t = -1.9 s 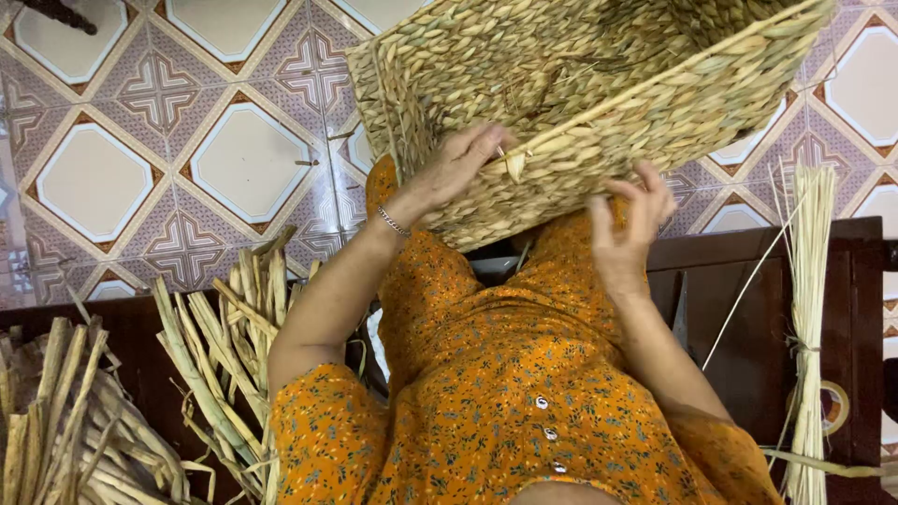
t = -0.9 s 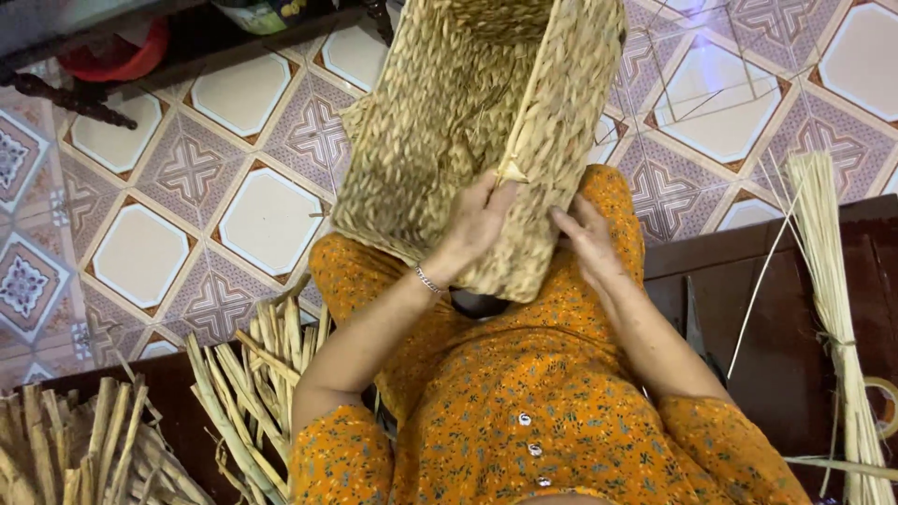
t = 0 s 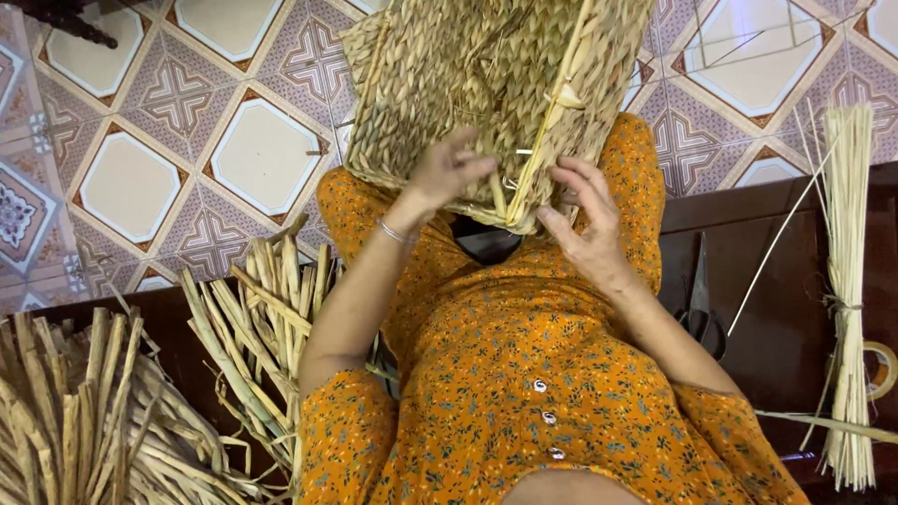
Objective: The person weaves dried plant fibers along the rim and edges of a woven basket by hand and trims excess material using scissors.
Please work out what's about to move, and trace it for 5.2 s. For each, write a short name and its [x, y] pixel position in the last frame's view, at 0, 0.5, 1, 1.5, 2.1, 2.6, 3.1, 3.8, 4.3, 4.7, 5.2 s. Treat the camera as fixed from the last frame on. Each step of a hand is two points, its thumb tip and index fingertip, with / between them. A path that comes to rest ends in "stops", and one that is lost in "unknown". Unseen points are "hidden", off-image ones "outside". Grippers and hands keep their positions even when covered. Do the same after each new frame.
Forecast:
black-handled scissors: [699, 306] [699, 306] [699, 306] [699, 306] [688, 294] [699, 304] [662, 259] [681, 276] [674, 269] stops
flat dried fiber strand: [495, 189] [358, 122] [310, 169] [499, 161] [540, 220] [537, 181] [524, 195] [302, 104] [403, 100] [410, 86] [426, 91]
left hand: [492, 162]/[475, 123] [318, 80]/[202, 52] [227, 98]/[235, 98] [474, 173]/[484, 162] [527, 229]/[529, 224] [527, 190]/[529, 191] [539, 202]/[547, 191] [239, 61]/[208, 36] [448, 167]/[443, 160] [435, 196]/[428, 194] [478, 182]/[469, 175]
right hand: [540, 211]/[553, 172] [542, 206]/[549, 193] [544, 212]/[545, 203] [704, 280]/[709, 278] [664, 326]/[686, 305] [654, 302]/[676, 265] [613, 299]/[617, 260] [665, 299]/[697, 280] [637, 241]/[648, 231] [507, 210]/[500, 192] [502, 215]/[497, 198]

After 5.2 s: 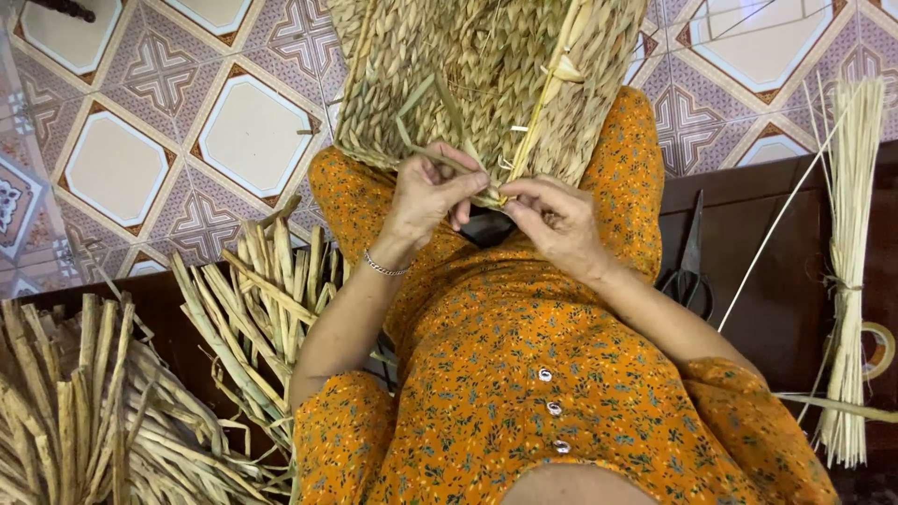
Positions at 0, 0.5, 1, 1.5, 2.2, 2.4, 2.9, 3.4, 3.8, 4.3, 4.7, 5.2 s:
flat dried fiber strand: [428, 81] [452, 97] [443, 136] [442, 136] [569, 214] [583, 217] [614, 207] [577, 207] [581, 241] [355, 121] [360, 121] [367, 140]
left hand: [483, 176]/[473, 169] [498, 186]/[484, 174] [491, 185]/[493, 173] [481, 180]/[485, 180] [494, 196]/[496, 192] [496, 204]/[477, 181] [508, 205]/[502, 170] [506, 205]/[490, 186] [504, 199]/[494, 185] [450, 163]/[472, 170] [358, 100]/[274, 79] [302, 101]/[323, 99]
right hand: [508, 211]/[503, 193] [517, 191]/[530, 183] [520, 197]/[523, 184] [530, 206]/[532, 209] [691, 260]/[685, 262] [710, 263]/[705, 262] [728, 249]/[730, 246] [568, 207]/[581, 210] [587, 244]/[578, 256] [527, 185]/[526, 180] [511, 190]/[526, 185] [515, 189]/[528, 183]

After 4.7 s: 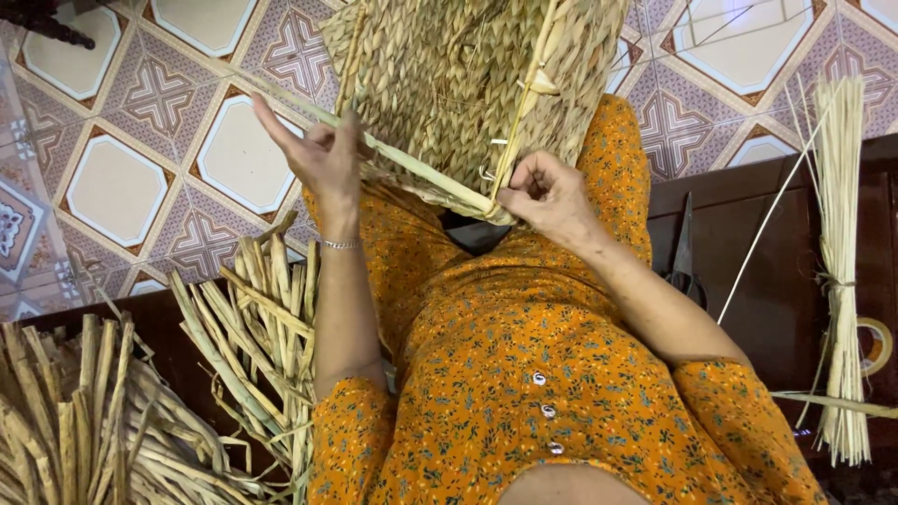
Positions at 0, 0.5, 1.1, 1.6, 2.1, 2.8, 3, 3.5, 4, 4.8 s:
flat dried fiber strand: [351, 132] [359, 150] [432, 174] [438, 178] [438, 181] [441, 173] [440, 175] [529, 190] [600, 187] [584, 160]
left hand: [348, 111]/[265, 94] [293, 114]/[314, 111] [483, 184]/[474, 169] [481, 184]/[471, 174] [487, 186]/[470, 176] [492, 191]/[485, 164] [489, 195]/[487, 157] [469, 182]/[467, 169] [483, 213]/[486, 191] [509, 205]/[495, 197]
right hand: [502, 194]/[516, 188] [506, 193]/[519, 187] [508, 191]/[521, 184] [507, 195]/[516, 185] [505, 195]/[513, 184] [509, 198]/[510, 186] [505, 200]/[509, 194] [650, 200]/[642, 199] [708, 162]/[714, 143] [563, 159]/[598, 162]

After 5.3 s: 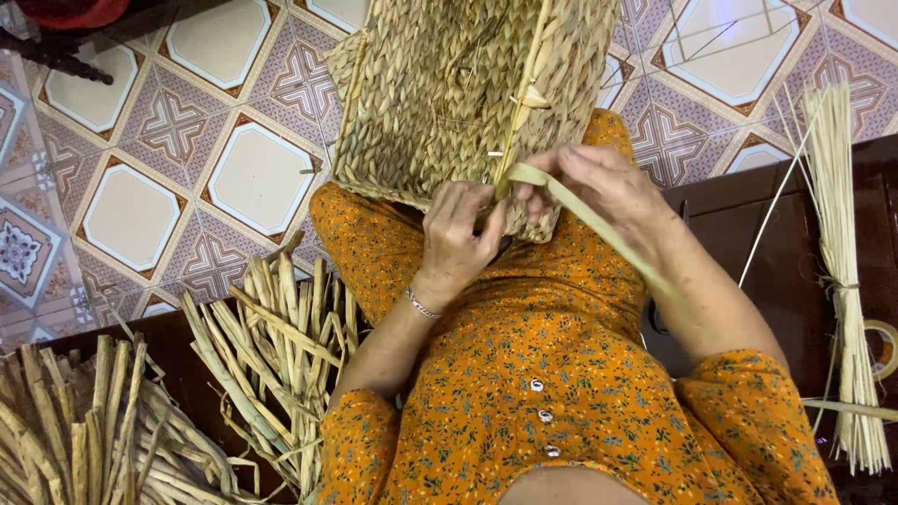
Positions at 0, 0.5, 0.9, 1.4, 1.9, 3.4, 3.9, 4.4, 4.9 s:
flat dried fiber strand: [592, 222] [671, 124] [614, 267] [388, 120] [381, 138] [438, 155] [440, 172] [544, 185] [594, 170]
left hand: [499, 200]/[486, 187] [499, 201]/[493, 192] [482, 193]/[485, 187] [412, 125]/[407, 101] [373, 137]/[340, 93] [494, 182]/[489, 176] [488, 188]/[486, 179] [479, 198]/[487, 174] [500, 205]/[483, 178]
right hand: [560, 158]/[526, 176] [517, 196]/[531, 168] [517, 196]/[524, 171] [513, 191]/[509, 177] [510, 187]/[520, 178] [513, 187]/[518, 177] [510, 194]/[513, 189] [650, 188]/[640, 187] [628, 153]/[630, 134]

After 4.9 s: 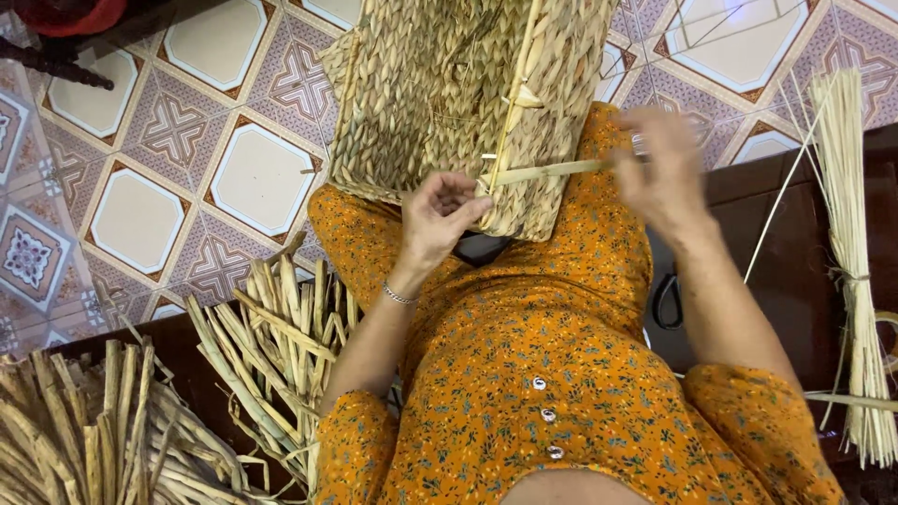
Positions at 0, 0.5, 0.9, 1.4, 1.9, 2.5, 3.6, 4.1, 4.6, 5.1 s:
flat dried fiber strand: [582, 167] [589, 176] [587, 240] [412, 146] [393, 135] [420, 169] [432, 162] [453, 163] [574, 154] [561, 162]
left hand: [489, 205]/[471, 178] [493, 199]/[485, 173] [514, 206]/[486, 166] [452, 161]/[450, 141] [410, 145]/[375, 97] [459, 174]/[455, 166] [477, 180]/[476, 164] [465, 171]/[472, 166] [478, 196]/[479, 173] [492, 192]/[478, 172]
right hand: [616, 148]/[618, 129] [549, 181]/[570, 181] [540, 197]/[524, 203] [503, 179]/[509, 171] [499, 180]/[509, 175] [502, 179]/[512, 172] [497, 189]/[499, 174] [538, 177]/[538, 180] [665, 138]/[670, 139] [526, 167]/[551, 163]

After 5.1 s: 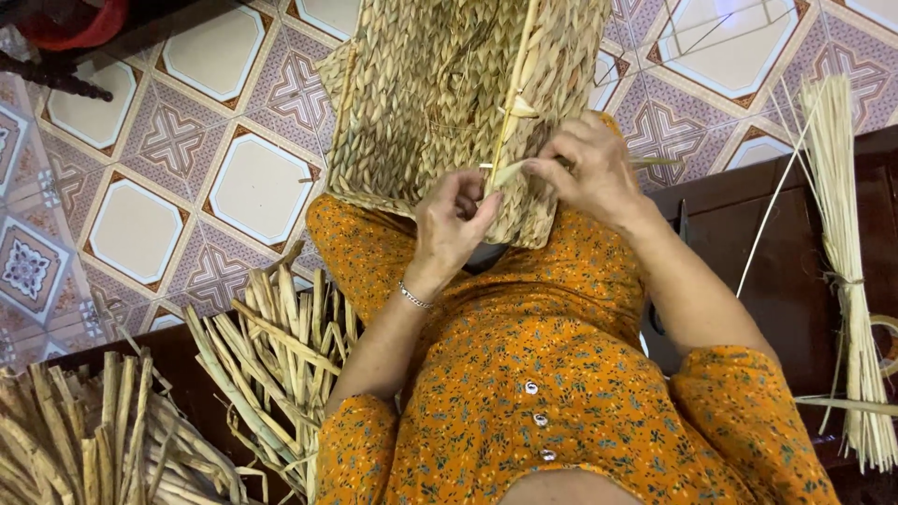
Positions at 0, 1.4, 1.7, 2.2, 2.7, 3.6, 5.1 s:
flat dried fiber strand: [561, 166] [417, 127] [429, 154] [434, 163] [440, 156] [563, 162] [476, 182]
left hand: [493, 195]/[479, 176] [439, 155]/[426, 99] [394, 132]/[425, 142] [473, 176]/[463, 161] [484, 177]/[479, 167] [474, 183]/[480, 164] [495, 174]/[494, 167]
right hand: [527, 170]/[551, 166] [499, 187]/[511, 171] [505, 182]/[515, 172] [503, 184]/[510, 175] [504, 185]/[506, 177] [660, 147]/[659, 146] [506, 191]/[487, 201]

